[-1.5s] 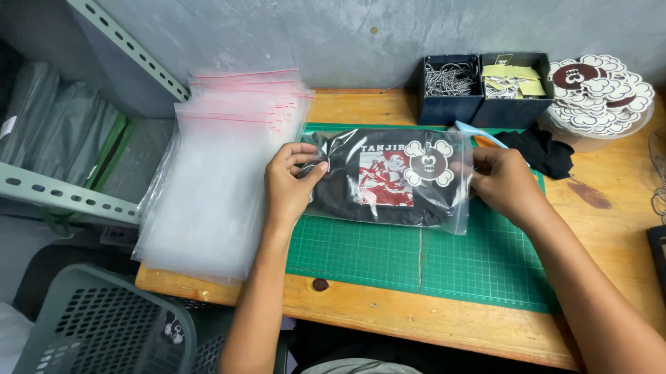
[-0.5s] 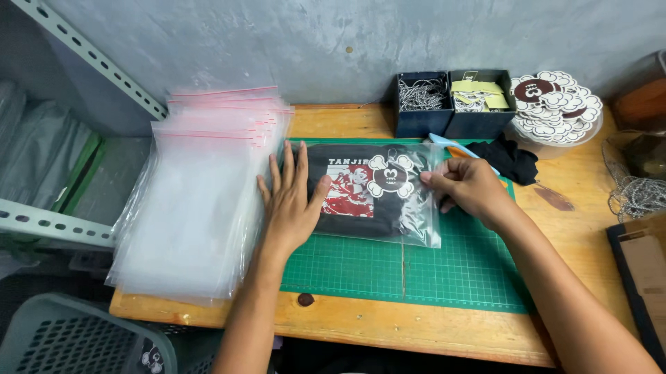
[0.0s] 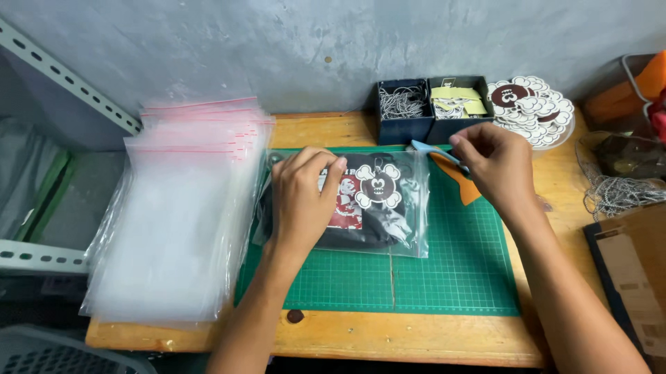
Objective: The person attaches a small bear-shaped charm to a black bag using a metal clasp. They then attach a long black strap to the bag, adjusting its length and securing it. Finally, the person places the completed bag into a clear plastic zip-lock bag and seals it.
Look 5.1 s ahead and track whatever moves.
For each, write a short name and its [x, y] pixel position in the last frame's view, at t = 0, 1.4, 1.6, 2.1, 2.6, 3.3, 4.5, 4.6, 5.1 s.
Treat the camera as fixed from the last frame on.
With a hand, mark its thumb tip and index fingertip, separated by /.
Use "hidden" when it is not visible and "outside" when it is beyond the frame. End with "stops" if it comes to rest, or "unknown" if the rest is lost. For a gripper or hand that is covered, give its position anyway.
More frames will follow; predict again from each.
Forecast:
small white square logo sticker: hidden [446, 132] [435, 176] [388, 219] [361, 229] [352, 222] [353, 215] stops
left hand: [344, 161]/[341, 173] [309, 167]/[306, 158] [294, 160]/[284, 143] [289, 162]/[281, 157] [288, 163]/[281, 159] [287, 165]/[281, 161] [340, 175]/[327, 150] [390, 210]/[381, 172] [426, 254]/[412, 191]
right hand: [450, 141]/[454, 141] [467, 129]/[460, 133] [449, 173]/[446, 177] [406, 214]/[403, 213] [388, 228]/[386, 223] [377, 232]/[373, 231] [429, 213]/[408, 220] [443, 179]/[430, 190] [424, 173]/[428, 176]

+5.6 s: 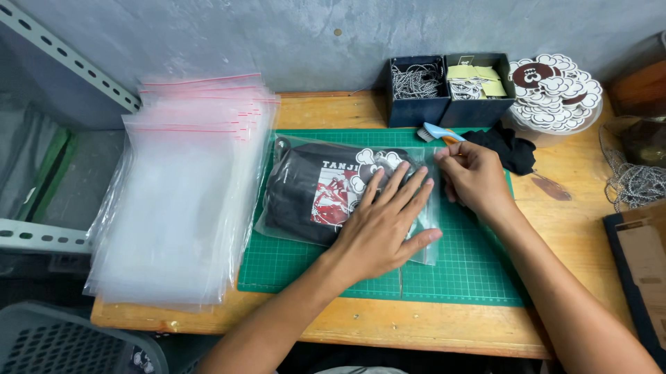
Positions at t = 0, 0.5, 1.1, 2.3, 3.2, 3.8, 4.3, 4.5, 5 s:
left hand: [439, 234]/[433, 181] [441, 230]/[430, 189] [435, 221]/[428, 182] [431, 240]/[419, 254] [432, 245]/[424, 260] [435, 248]/[426, 263] [434, 251]/[424, 269] [440, 257]/[428, 269] [357, 175]/[347, 136]
right hand: [437, 154]/[439, 161] [440, 158]/[436, 164] [434, 173]/[439, 185] [427, 206]/[453, 221] [438, 225]/[453, 238] [440, 207]/[449, 220] [442, 200]/[450, 211] [443, 201]/[450, 213] [352, 199]/[362, 157]

